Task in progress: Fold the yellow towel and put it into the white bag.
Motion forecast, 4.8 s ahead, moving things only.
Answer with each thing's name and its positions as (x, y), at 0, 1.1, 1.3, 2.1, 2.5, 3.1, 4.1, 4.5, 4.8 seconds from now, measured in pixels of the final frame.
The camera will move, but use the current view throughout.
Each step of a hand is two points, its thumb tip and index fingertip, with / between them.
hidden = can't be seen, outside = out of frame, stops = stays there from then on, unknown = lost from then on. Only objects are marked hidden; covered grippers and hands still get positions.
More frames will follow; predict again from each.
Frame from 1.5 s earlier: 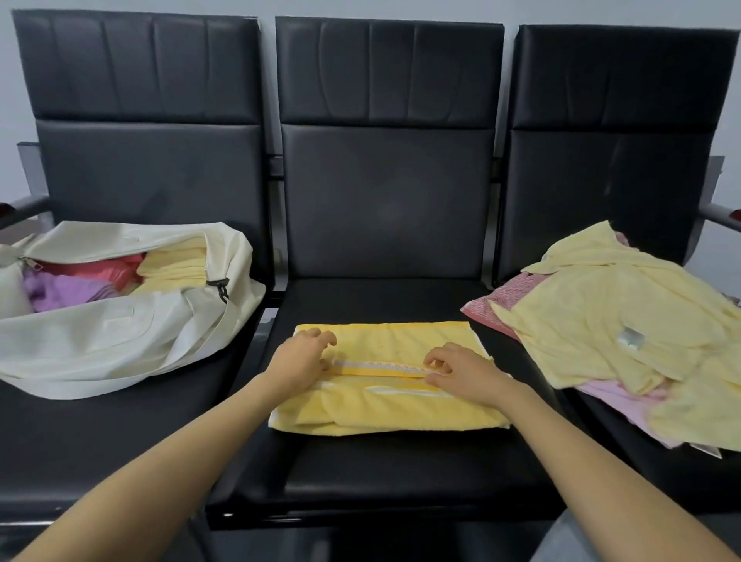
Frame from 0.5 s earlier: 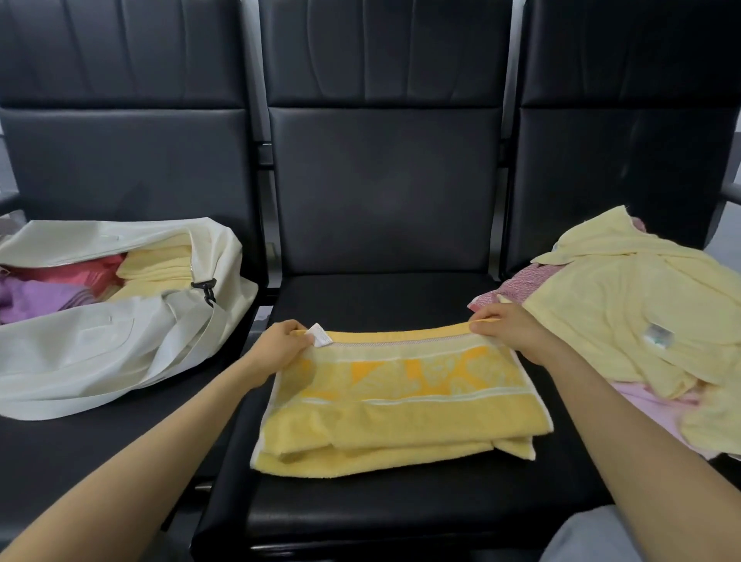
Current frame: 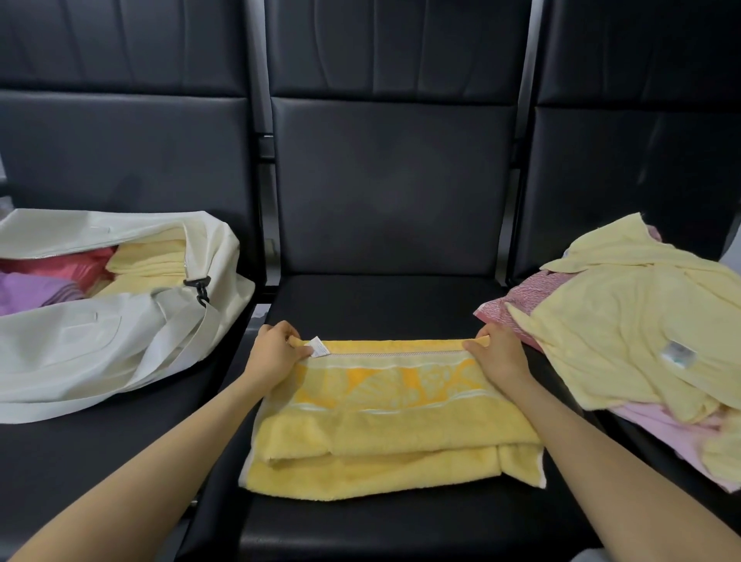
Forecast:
yellow towel with orange patterned band: (394, 415) (394, 422) (395, 407) (420, 359) (398, 318) (399, 420) (392, 406) (390, 403) (385, 404)
left hand: (312, 348)/(297, 341) (292, 359)/(278, 369) (268, 312)/(255, 325) (135, 42)/(151, 105) (207, 141)/(213, 157) (253, 348)/(260, 356) (282, 346)/(280, 356) (299, 357)/(293, 363) (306, 368)/(259, 354)
right hand: (466, 339)/(475, 340) (485, 347)/(487, 346) (516, 312)/(516, 312) outside/(739, 89) (619, 177)/(593, 187) (536, 345)/(521, 344) (490, 341)/(495, 358) (488, 341)/(496, 350) (471, 353)/(488, 324)

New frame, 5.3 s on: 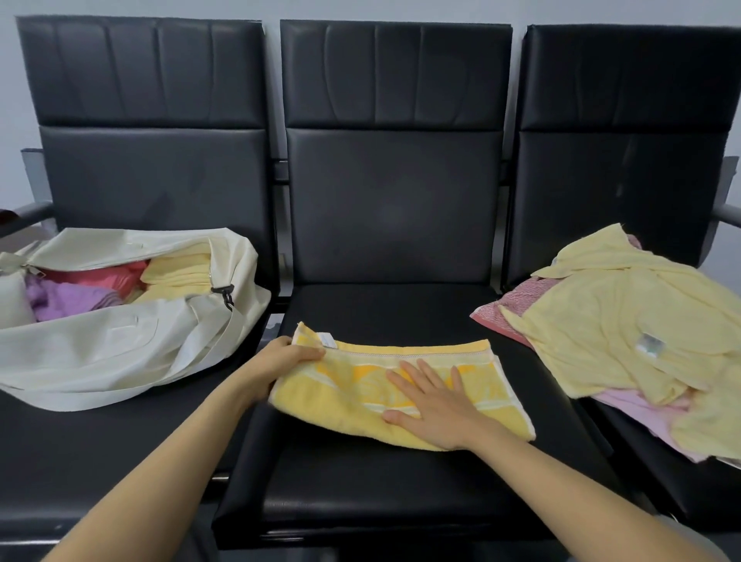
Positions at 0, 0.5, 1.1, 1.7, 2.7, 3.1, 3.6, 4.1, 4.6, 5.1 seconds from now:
yellow towel with orange patterned band: (399, 392) (450, 400) (464, 397) (464, 401) (458, 386) (410, 358) (381, 351) (378, 338) (378, 352) (326, 304)
left hand: (321, 346)/(309, 349) (450, 339)/(441, 325) (418, 342)/(425, 338) (455, 393)/(439, 360) (449, 371)/(431, 356) (388, 316)/(349, 295) (359, 379)/(354, 312) (347, 355)/(339, 328) (343, 337)/(327, 321) (292, 316)/(302, 302)
right hand: (387, 412)/(387, 367) (468, 342)/(455, 361) (483, 387)/(493, 365) (463, 383)/(460, 356) (470, 375)/(471, 357) (459, 325)/(455, 311) (396, 380)/(398, 321) (414, 340)/(409, 320) (415, 334)/(406, 336) (367, 302)/(344, 289)

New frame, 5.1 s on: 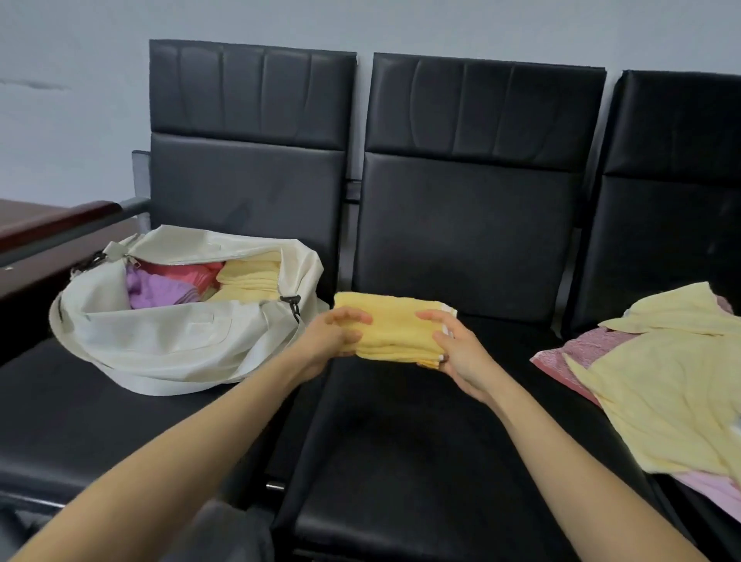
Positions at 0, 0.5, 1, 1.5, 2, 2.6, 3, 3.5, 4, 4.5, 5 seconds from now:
yellow towel with orange patterned band: (394, 329) (249, 262) (251, 294) (236, 290) (257, 294) (253, 293) (253, 295) (258, 291) (271, 294) (258, 297) (255, 284)
left hand: (359, 337)/(371, 324) (202, 263)/(222, 253) (207, 290)/(224, 285) (202, 288)/(211, 279) (222, 290)/(240, 283) (263, 286)/(277, 281) (281, 296)/(288, 295) (285, 284)/(280, 293) (242, 286)/(235, 270) (227, 289)/(216, 285) (354, 299)/(354, 294)
right hand: (434, 333)/(414, 317) (269, 265)/(258, 252) (269, 290)/(264, 286) (259, 286)/(251, 280) (284, 289)/(278, 282) (290, 269)/(293, 254) (305, 287)/(308, 271) (302, 256)/(298, 254) (297, 260)/(290, 254) (269, 299)/(257, 298) (377, 281)/(369, 273)

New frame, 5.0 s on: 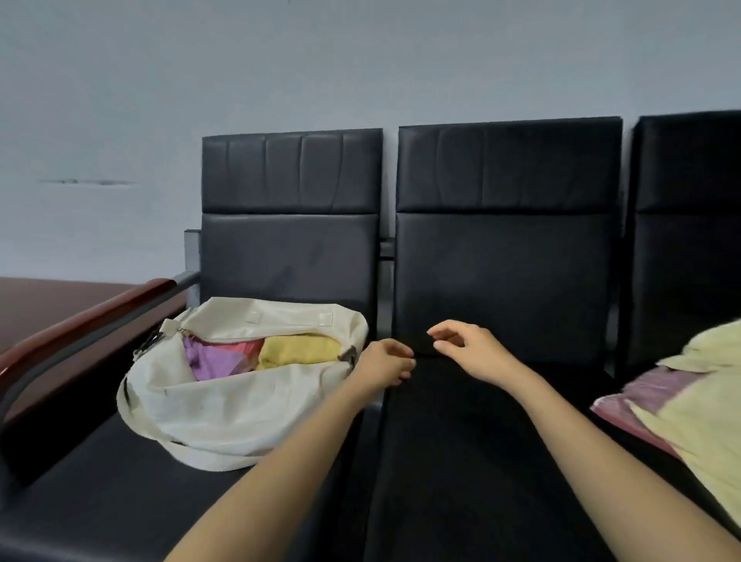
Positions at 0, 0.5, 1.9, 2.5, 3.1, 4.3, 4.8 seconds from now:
pale yellow towel with label: (700, 429) outside outside (719, 474) outside (572, 426) (508, 465)
plain pale yellow towel: (716, 348) (716, 348) (716, 348) (716, 348) outside outside outside
left hand: (411, 363)/(411, 358) (707, 447)/(702, 434) outside (663, 415)/(649, 415) (684, 353)/(709, 383) (507, 353)/(520, 358) (515, 403)/(530, 404)
right hand: (433, 344)/(424, 336) outside outside outside outside (592, 387)/(566, 383) (522, 433)/(501, 379)

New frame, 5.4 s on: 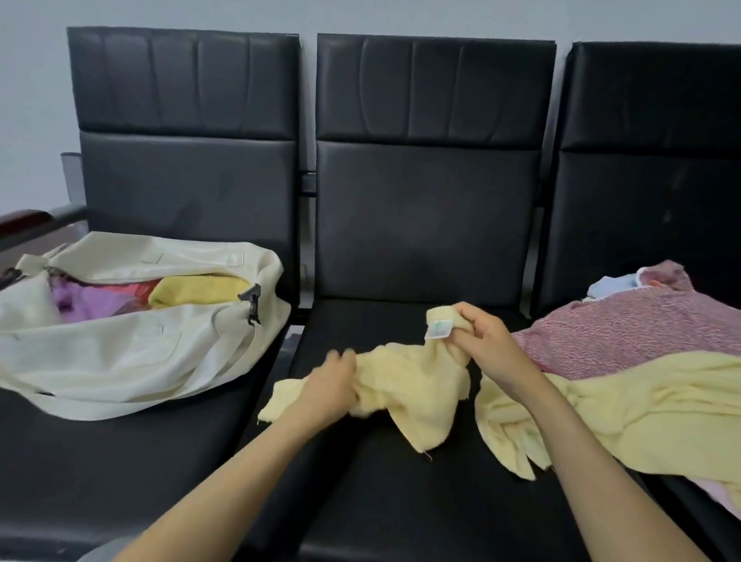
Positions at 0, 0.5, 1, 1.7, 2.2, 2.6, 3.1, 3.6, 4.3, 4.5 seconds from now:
pale yellow towel with label: (399, 380) (393, 370) (382, 392) (401, 393) (377, 388) (371, 381) (376, 384) (386, 414) (485, 414) (473, 501)
left hand: (345, 392)/(350, 358) (418, 355)/(404, 361) (345, 406)/(325, 403) (388, 450)/(388, 410) (394, 429)/(383, 402) (367, 431)/(369, 415) (370, 421)/(362, 393) (354, 457)/(342, 430) (377, 271)/(395, 248) (332, 347)/(339, 320)
right hand: (435, 327)/(433, 327) (410, 362)/(412, 353) (454, 415)/(472, 403) (495, 425)/(499, 429) (441, 428)/(427, 414) (446, 421)/(411, 384) (430, 418)/(439, 412) (422, 459)/(427, 434) (555, 311)/(519, 264) (606, 367)/(542, 291)

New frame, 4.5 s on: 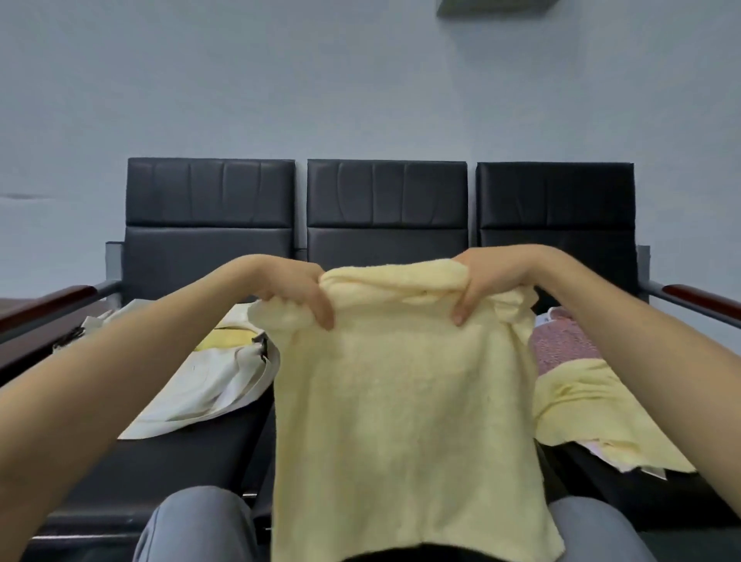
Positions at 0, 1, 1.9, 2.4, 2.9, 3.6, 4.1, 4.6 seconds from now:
pale yellow towel with label: (405, 406) (382, 423) (381, 430) (385, 434) (383, 447) (383, 447) (383, 372) (386, 307)
left hand: (332, 331)/(334, 323) (335, 453)/(337, 436) (378, 410)/(374, 407) (321, 380)/(316, 386) (309, 379)/(305, 378) (312, 390)/(305, 387) (307, 312)/(305, 315) (277, 237)/(282, 246)
right hand: (456, 329)/(432, 301) (440, 449)/(432, 434) (386, 389)/(389, 390) (433, 374)/(436, 380) (426, 379)/(427, 378) (431, 379)/(434, 379) (465, 302)/(464, 302) (495, 231)/(498, 232)

